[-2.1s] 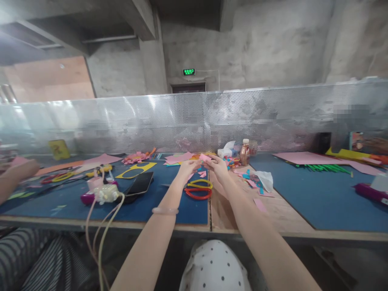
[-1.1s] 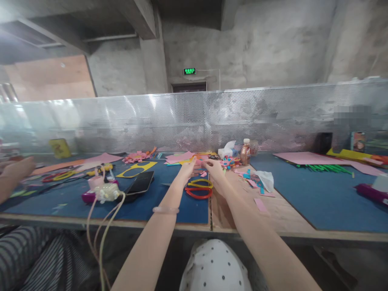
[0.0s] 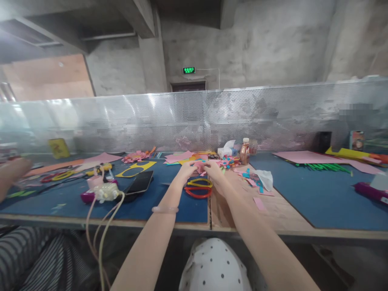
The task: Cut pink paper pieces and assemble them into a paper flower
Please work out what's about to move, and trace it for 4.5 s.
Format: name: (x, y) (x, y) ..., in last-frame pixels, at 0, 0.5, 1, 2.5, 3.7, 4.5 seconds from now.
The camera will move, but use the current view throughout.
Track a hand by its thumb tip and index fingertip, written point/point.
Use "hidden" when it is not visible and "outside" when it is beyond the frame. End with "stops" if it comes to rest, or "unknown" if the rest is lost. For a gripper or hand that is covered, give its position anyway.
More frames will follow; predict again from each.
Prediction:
right hand: (204, 168)/(198, 167) (206, 166)/(202, 157) (201, 165)/(200, 162) (201, 160)/(202, 159) (199, 162)/(198, 163) (200, 162)/(199, 165)

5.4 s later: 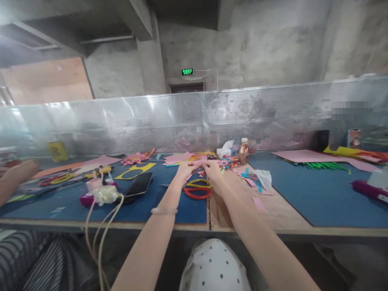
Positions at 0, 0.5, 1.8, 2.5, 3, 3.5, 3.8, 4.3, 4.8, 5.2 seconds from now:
left hand: (203, 164)/(200, 165) (202, 164)/(197, 158) (199, 167)/(197, 163) (197, 157)/(200, 163) (199, 160)/(202, 164) (196, 160)/(198, 164) (196, 164)/(198, 165) (196, 162)/(195, 164) (196, 163)/(197, 163) (194, 161)/(195, 161)
right hand: (201, 164)/(201, 170) (201, 163)/(201, 168) (204, 159)/(202, 164) (203, 159)/(203, 164) (204, 160)/(203, 166) (203, 169)/(201, 163) (202, 167)/(201, 165) (199, 165)/(197, 164) stops

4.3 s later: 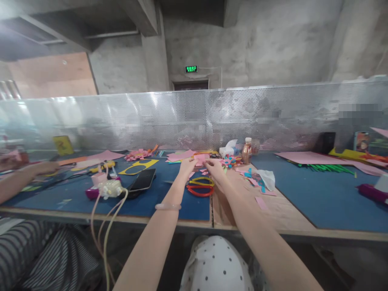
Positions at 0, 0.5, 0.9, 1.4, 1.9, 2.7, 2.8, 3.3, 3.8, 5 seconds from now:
left hand: (199, 160)/(198, 162) (199, 162)/(200, 161) (198, 159)/(198, 159) (198, 154)/(199, 157) (201, 162)/(200, 162) (205, 159)/(200, 154) (205, 159)/(200, 153) (205, 160)/(203, 156) stops

